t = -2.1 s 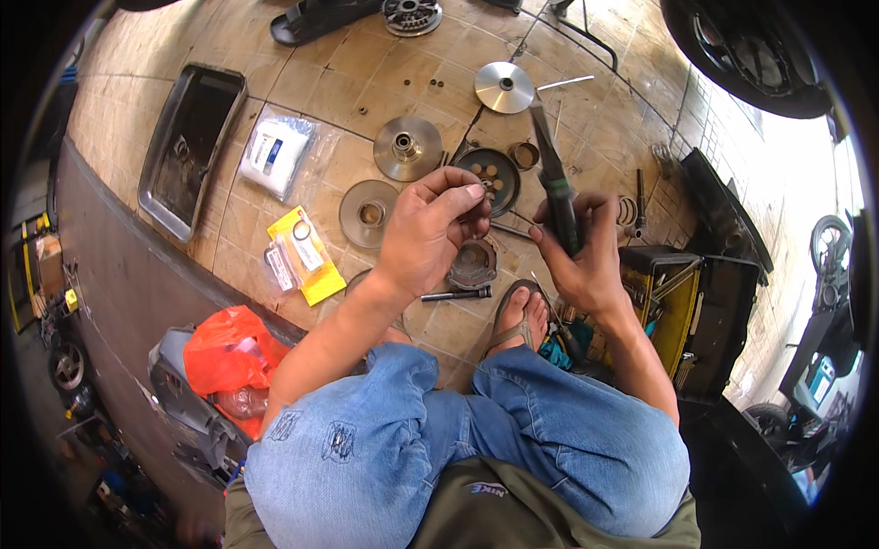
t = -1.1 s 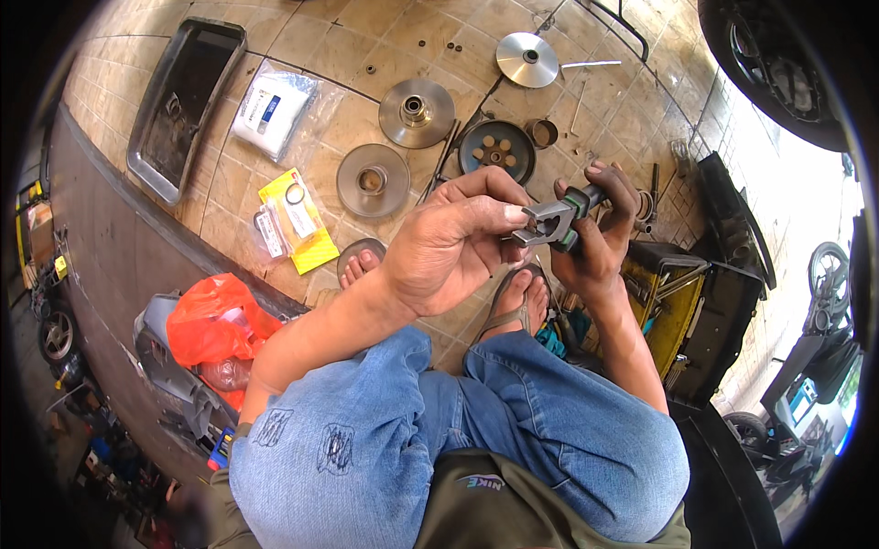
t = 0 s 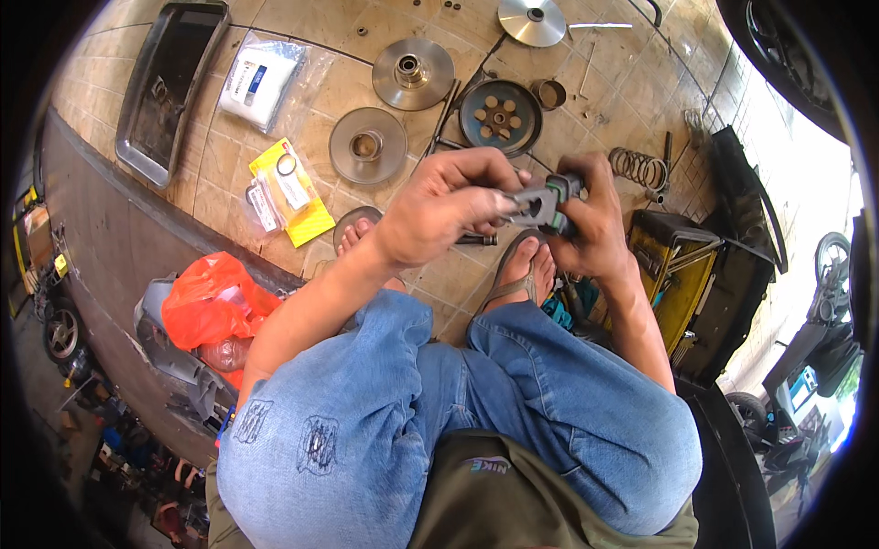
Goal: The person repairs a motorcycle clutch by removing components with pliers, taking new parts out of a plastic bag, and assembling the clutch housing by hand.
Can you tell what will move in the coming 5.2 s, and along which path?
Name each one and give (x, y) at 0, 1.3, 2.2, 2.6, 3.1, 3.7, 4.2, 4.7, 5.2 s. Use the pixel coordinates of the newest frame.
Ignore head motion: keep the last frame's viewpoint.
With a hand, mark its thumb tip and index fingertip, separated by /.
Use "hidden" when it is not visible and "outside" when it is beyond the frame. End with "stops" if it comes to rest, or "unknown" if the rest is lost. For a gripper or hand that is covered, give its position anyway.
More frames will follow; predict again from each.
green-handled pliers: (548, 206) (522, 203) (517, 161) (523, 229) (514, 215) (515, 211) (515, 213) (592, 232) (579, 229)
round clutch shoe assembly: hidden (470, 204) (477, 203) (481, 205) (489, 207) (495, 209) (495, 209) (484, 207) (475, 208)
left hand: (498, 196)/(505, 196) (474, 187)/(476, 195) (474, 187)/(464, 163) (477, 189)/(464, 169) (484, 194)/(473, 177) (487, 200)/(479, 180) (487, 200)/(478, 182) (472, 204)/(468, 176) (416, 255)/(409, 251)
right hand: (555, 227)/(551, 202) (492, 235)/(500, 205) (501, 194)/(512, 180) (531, 261)/(525, 269) (518, 220)/(513, 245) (506, 205)/(510, 226) (505, 207)/(506, 228) (579, 267)/(596, 257) (515, 230)/(523, 218)

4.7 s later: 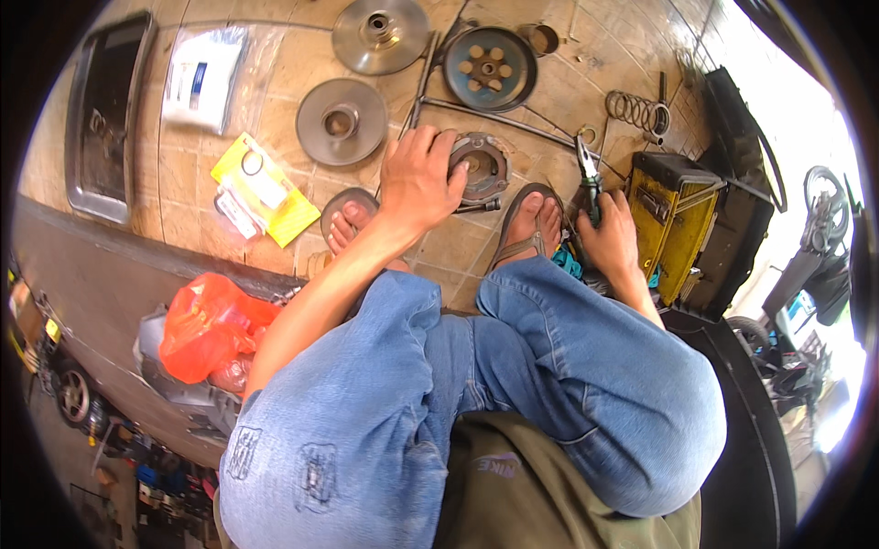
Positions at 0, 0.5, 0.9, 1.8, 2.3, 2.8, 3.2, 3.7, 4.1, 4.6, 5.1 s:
round clutch shoe assembly: (475, 167) (465, 170) (467, 170) (469, 171) (614, 39) (621, 34) stops
metal socket extension bar: (475, 207) (475, 207) (475, 207) (475, 207) (475, 207) (475, 207) (441, 182) (521, 168) (526, 163) stops
clear labelled bags of spare parts: (249, 196) (249, 196) (249, 196) (249, 196) (249, 196) (249, 196) (249, 196) (252, 194) (443, 224) (482, 186) (477, 186)
left hand: (462, 167)/(453, 137) (411, 229)/(402, 226) (385, 148)/(382, 133) (423, 203)/(423, 194) (430, 204)/(427, 195) (386, 226)/(391, 216) (358, 185)/(338, 169) (249, 191)/(246, 173) (437, 182)/(439, 166) (437, 211)/(439, 170) (456, 202)/(448, 181)
right hand: (580, 215)/(595, 203) (511, 187)/(517, 172) (491, 175)/(507, 165) (489, 174)/(505, 157) (632, 45)/(647, 38) (645, 57)/(641, 43) (473, 185)/(458, 173) (524, 175)/(522, 158) (454, 218)/(446, 194) (504, 168)/(498, 151) (480, 194)/(473, 173)

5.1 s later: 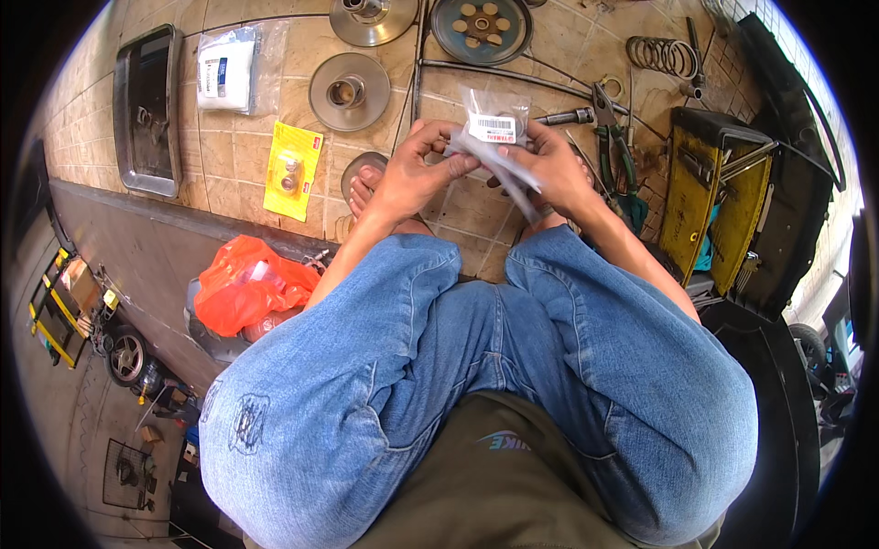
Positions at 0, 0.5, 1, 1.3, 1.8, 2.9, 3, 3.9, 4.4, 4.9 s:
clear labelled bags of spare parts: (494, 144) (463, 162) (451, 150) (453, 144) (459, 139) (474, 147) (475, 147) (490, 169) (470, 156) (504, 137)
dark-handled screwdriver: hidden hidden hidden (589, 156) (550, 156) (630, 192) (629, 185) (577, 133) (639, 71) (639, 71)
left hand: (469, 160)/(464, 141) (449, 155)/(440, 150) (442, 143)/(427, 125) (464, 175)/(465, 136) (470, 172)/(460, 128) (476, 147)/(468, 115) (474, 142)/(468, 113) (488, 117)/(477, 139) (437, 96)/(441, 118) (488, 142)/(490, 114)
right hand: (499, 152)/(493, 132) (494, 147)/(493, 127) (556, 155)/(557, 137) (589, 166)/(591, 155) (509, 155)/(485, 126) (583, 193)/(565, 165) (581, 188)/(565, 161) (493, 160)/(499, 156) (501, 199)/(517, 192) (549, 121)/(555, 102)

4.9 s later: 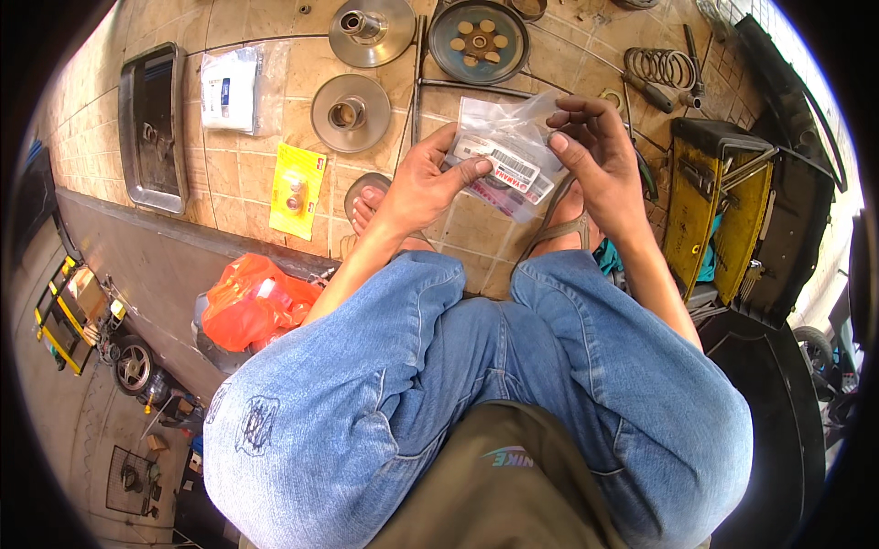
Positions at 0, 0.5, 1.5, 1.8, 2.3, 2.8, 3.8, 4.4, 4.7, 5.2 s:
clear labelled bags of spare parts: (504, 158) (496, 160) (424, 163) (346, 201) (362, 165) (402, 160) (430, 182) (439, 197) (439, 208) (466, 200)
small dark seal ring: hidden hidden (472, 130) (357, 110) stops
left hand: (489, 163)/(490, 134) (482, 164)/(483, 141) (419, 179)/(415, 153) (335, 214)/(327, 194) (359, 184)/(351, 157) (392, 178)/(370, 146) (427, 169)/(414, 144) (436, 173)/(438, 158) (439, 185)/(445, 175) (465, 187)/(464, 186)
right hand: (548, 141)/(553, 121) (526, 162)/(522, 148) (464, 135)/(473, 128) (358, 104)/(372, 101) (395, 134)/(381, 135) (437, 152)/(418, 147) (443, 158)/(443, 136) (454, 152)/(465, 156) (469, 156)/(476, 153) (488, 137)/(504, 133)

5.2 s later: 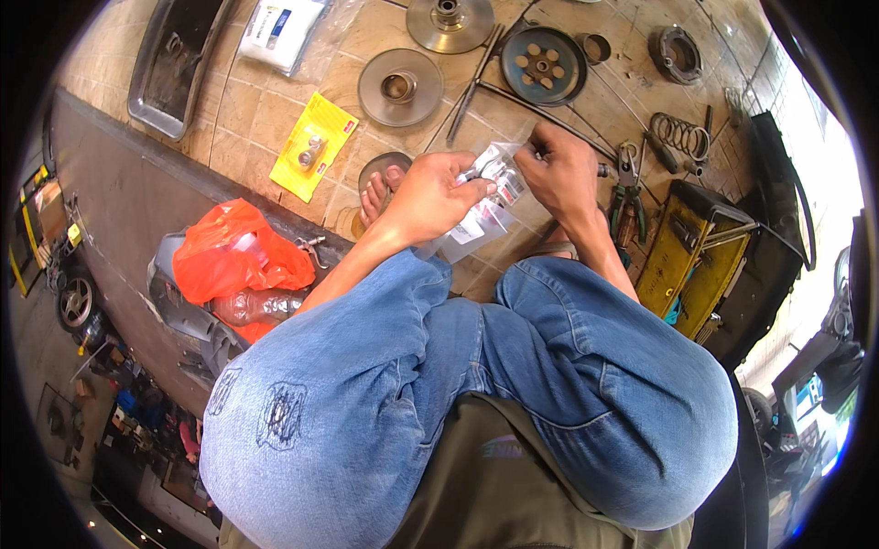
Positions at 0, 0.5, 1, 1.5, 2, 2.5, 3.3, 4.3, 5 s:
clear labelled bags of spare parts: (485, 199) (480, 159) (445, 123) (452, 127) (474, 191) (460, 144) (493, 143) (479, 144) (489, 140)
left hand: (491, 186)/(488, 186) (474, 164)/(464, 132) (467, 166)/(452, 154) (449, 180)/(435, 164) (453, 183)/(439, 175) (462, 184)/(451, 168) (477, 193)/(473, 181) (456, 168)/(441, 152) (451, 190)/(434, 176)
right hand: (520, 148)/(532, 149) (513, 157)/(514, 167) (459, 151)/(466, 157) (472, 162)/(474, 166) (489, 200)/(481, 194) (479, 174)/(485, 183) (481, 178)/(484, 180) (475, 164)/(483, 167) (482, 195)/(475, 182)

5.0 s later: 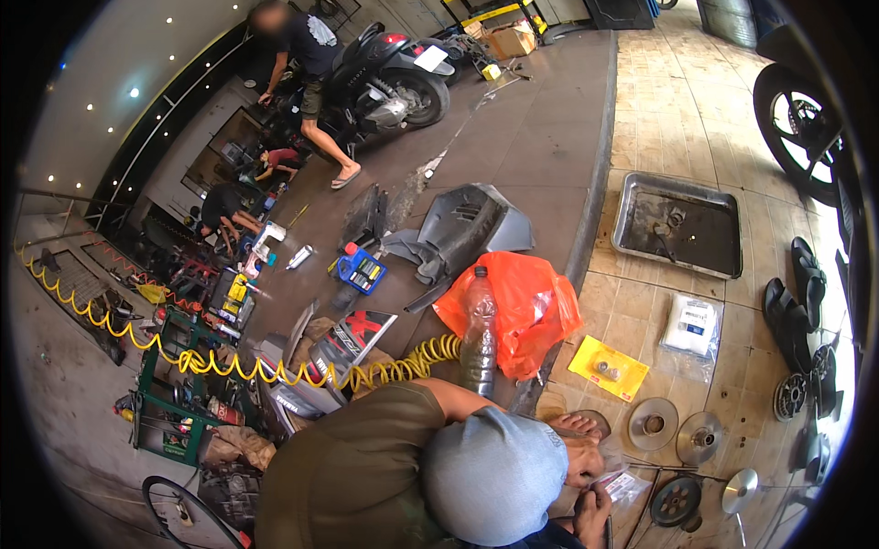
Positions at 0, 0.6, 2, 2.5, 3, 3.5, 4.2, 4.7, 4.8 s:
clear labelled bags of spare parts: (618, 487) (609, 474) (619, 471) (615, 473) (617, 468) (610, 474) (617, 470) (616, 477) (614, 469)
left hand: (578, 471)/(585, 456) (588, 485)/(590, 475) (595, 485)/(592, 489) (585, 490)/(589, 479) (593, 478)/(594, 475) (584, 491)/(585, 488) (590, 477)/(587, 474) (594, 470)/(590, 462) (597, 471)/(592, 465)
right hand: (583, 494)/(585, 485) (596, 489)/(592, 482) (595, 494)/(602, 498) (593, 495)/(590, 499) (595, 488)/(595, 491) (593, 493)/(590, 498) (593, 484)/(594, 494) (599, 489)/(605, 481) (600, 487)/(606, 478)

